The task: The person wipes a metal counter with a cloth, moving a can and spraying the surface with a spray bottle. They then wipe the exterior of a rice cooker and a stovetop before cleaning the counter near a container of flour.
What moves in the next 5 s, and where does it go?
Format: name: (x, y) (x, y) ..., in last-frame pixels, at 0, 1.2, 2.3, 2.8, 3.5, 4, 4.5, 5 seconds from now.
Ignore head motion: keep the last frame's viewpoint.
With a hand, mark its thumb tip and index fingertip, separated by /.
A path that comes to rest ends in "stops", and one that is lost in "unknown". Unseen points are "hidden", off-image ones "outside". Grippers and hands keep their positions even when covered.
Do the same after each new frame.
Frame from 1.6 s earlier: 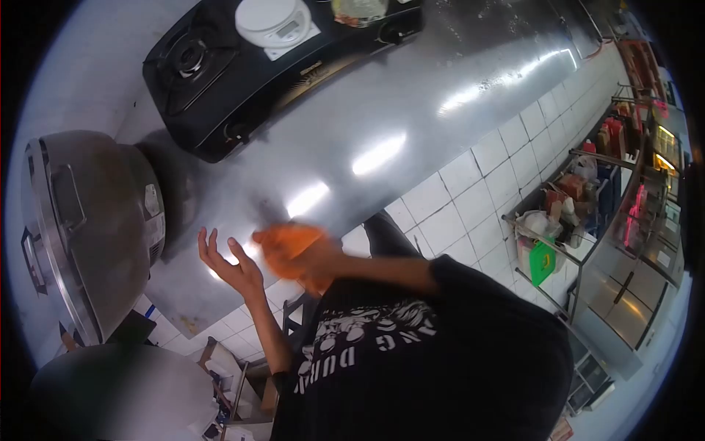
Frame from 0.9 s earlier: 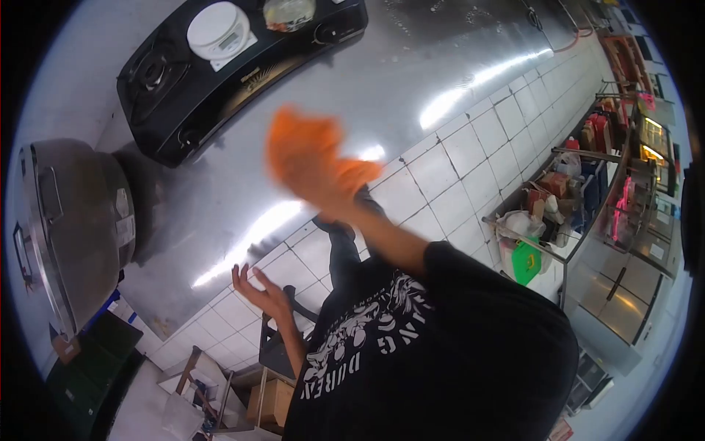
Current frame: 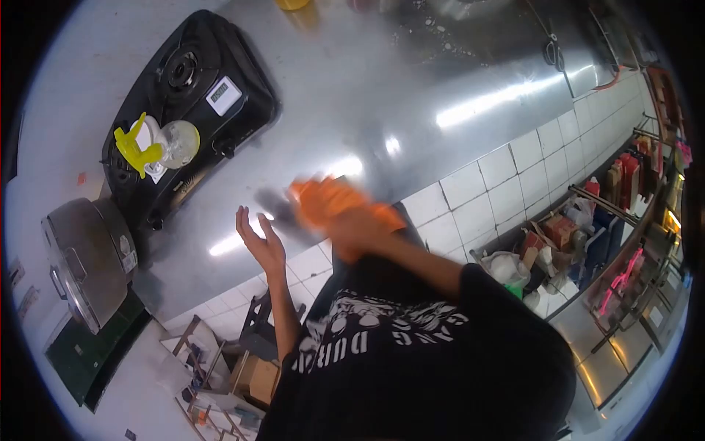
orange cleaning cloth: (336, 209) (403, 46) (292, 67) (309, 101) (295, 78) (302, 101) (295, 79) (338, 133)
left hand: (264, 216)/(248, 209) (275, 227)/(243, 215) stops
right hand: (334, 207)/(330, 187) (383, 52)/(391, 36) (279, 62)/(274, 57) (292, 74)/(278, 65) (278, 62)/(266, 59) (279, 82)/(269, 77) (274, 70)/(264, 66) (324, 148)/(314, 127)

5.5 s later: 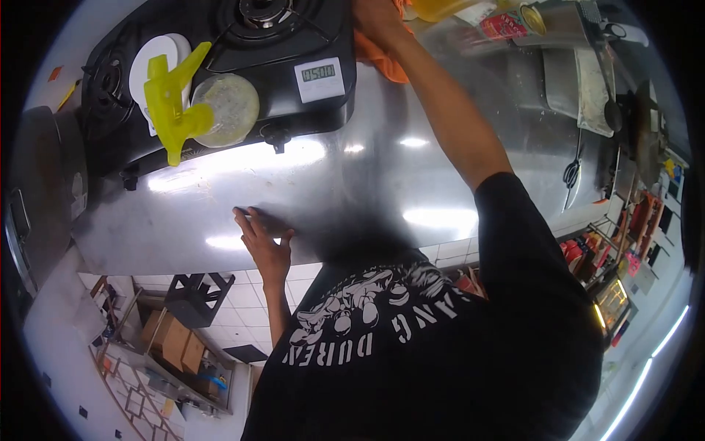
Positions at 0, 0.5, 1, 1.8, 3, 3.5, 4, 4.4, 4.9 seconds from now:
orange cleaning cloth: (382, 46) (482, 177) (191, 200) (247, 201) (235, 192) (212, 197) (223, 199) (317, 170) (316, 183)
left hand: (289, 233)/(250, 208) (281, 233)/(248, 212) (192, 276)/(184, 273) (229, 248)/(224, 232) (251, 189)/(244, 191) (237, 184)/(229, 188) (258, 183)/(251, 184) (328, 156)/(319, 162) (321, 181)/(313, 175)
right hand: (348, 12)/outside (482, 160)/(498, 146) (184, 229)/(176, 199) (233, 228)/(232, 205) (416, 195)/(419, 193) (416, 195)/(419, 194) (413, 195)/(418, 193) (412, 196)/(418, 194) (408, 200)/(413, 198)

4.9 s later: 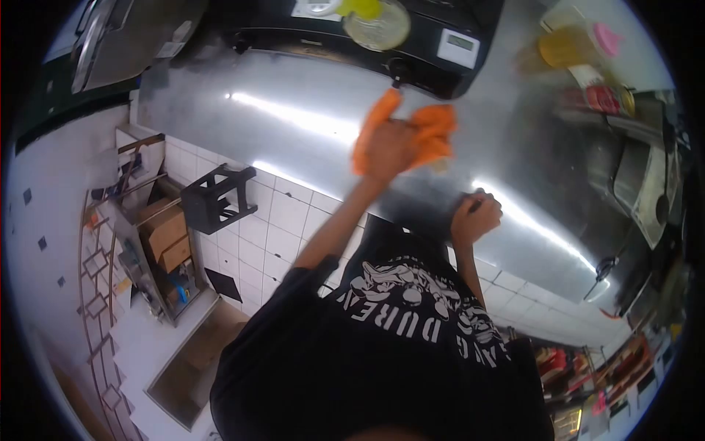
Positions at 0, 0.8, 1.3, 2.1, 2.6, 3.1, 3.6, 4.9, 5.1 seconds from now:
orange cleaning cloth: (405, 135) (241, 94) (247, 90) (288, 101) (334, 118) (260, 90) (278, 85) (394, 153) (391, 158)
left hand: (410, 135)/(407, 126) (266, 81)/(258, 85) (272, 83)/(264, 82) (305, 88)/(304, 88) (345, 120)/(342, 121) (280, 74)/(276, 76) (293, 78)/(290, 83) (442, 192)/(439, 183) (439, 192)/(442, 179)
right hand: (471, 196)/(476, 197) (472, 195)/(477, 196) (475, 195)/(480, 193) (474, 194)/(477, 195) (474, 194)/(479, 194) (475, 194)/(479, 196) (476, 195)/(481, 196) (482, 221)/(485, 218) (439, 204)/(441, 196)

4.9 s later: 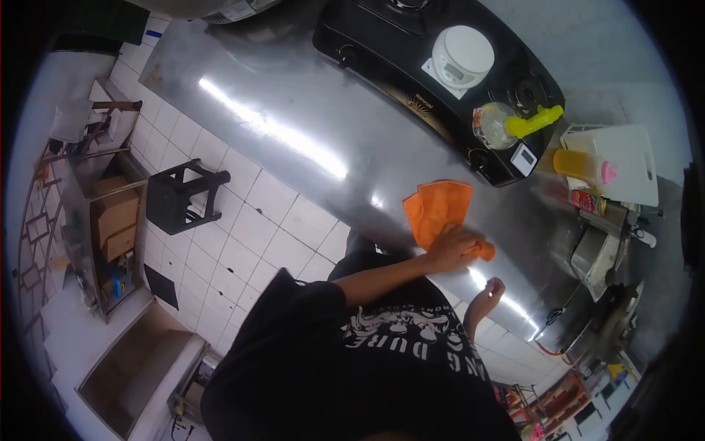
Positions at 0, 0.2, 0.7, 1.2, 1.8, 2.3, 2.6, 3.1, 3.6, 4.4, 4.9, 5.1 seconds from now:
orange cleaning cloth: (441, 216) (454, 226) (488, 270) (442, 231) (360, 108) (364, 113) (362, 114) (363, 120) (364, 121) (359, 121) (353, 121) (352, 124)
left hand: (475, 256)/(472, 248) (489, 259)/(487, 249) (491, 297)/(508, 281) (351, 135)/(338, 102) (384, 58)/(403, 42) (377, 62)/(397, 49) stops
right hand: (491, 278)/(491, 276) (479, 266)/(477, 259) (516, 272)/(519, 262) (456, 217)/(483, 214) (385, 88)/(401, 93) (393, 95)/(396, 98) (386, 87)/(385, 92) (391, 93)/(391, 98) (390, 90)/(389, 94) (391, 91)/(389, 98) (389, 90)/(386, 99) (387, 92)/(383, 103)

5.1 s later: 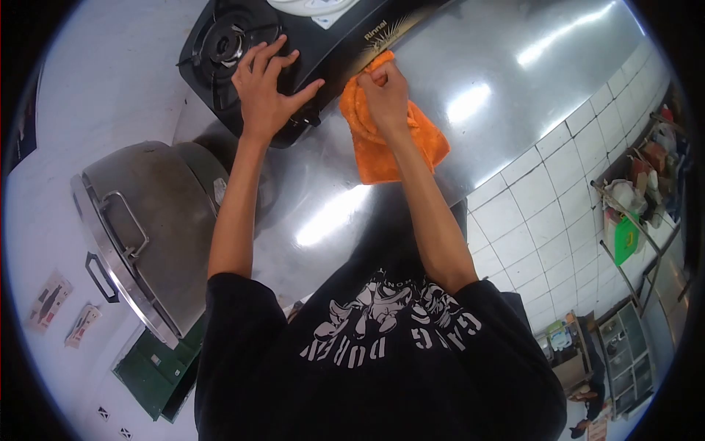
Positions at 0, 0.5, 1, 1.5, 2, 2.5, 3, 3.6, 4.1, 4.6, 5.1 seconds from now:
orange cleaning cloth: (391, 123) (389, 124) (390, 124) (425, 117) (406, 108) (378, 114) (481, 78) (500, 96) (383, 208) (341, 222) (432, 65)
right hand: (355, 74)/(370, 81) (352, 70)/(369, 81) (356, 72)/(370, 80) (492, 67)/(489, 60) (389, 90)/(405, 64) (363, 120)/(360, 104) (491, 63)/(501, 42) (483, 133)/(490, 111) (400, 219)/(380, 209) (370, 226)/(365, 211) (409, 95)/(428, 69)

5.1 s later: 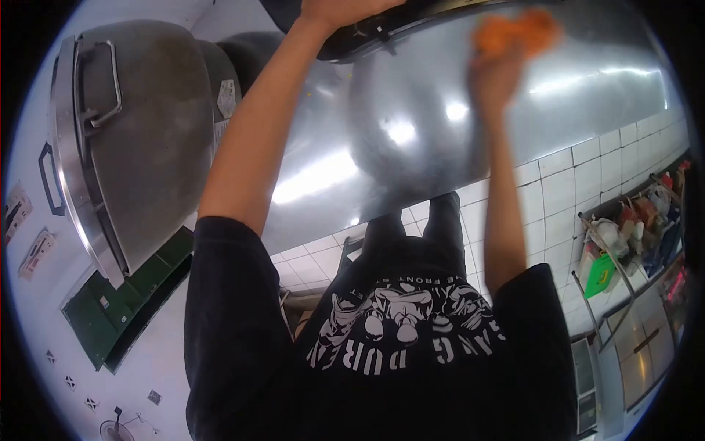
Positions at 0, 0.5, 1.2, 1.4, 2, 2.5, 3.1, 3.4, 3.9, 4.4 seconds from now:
orange cleaning cloth: (514, 35) (286, 231) (318, 172) (356, 189) (547, 59) hidden hidden hidden hidden hidden
right hand: (476, 56)/(501, 41) (279, 221)/(274, 212) (311, 189)/(306, 163) (356, 204)/(351, 189) (549, 66)/(565, 50) unknown

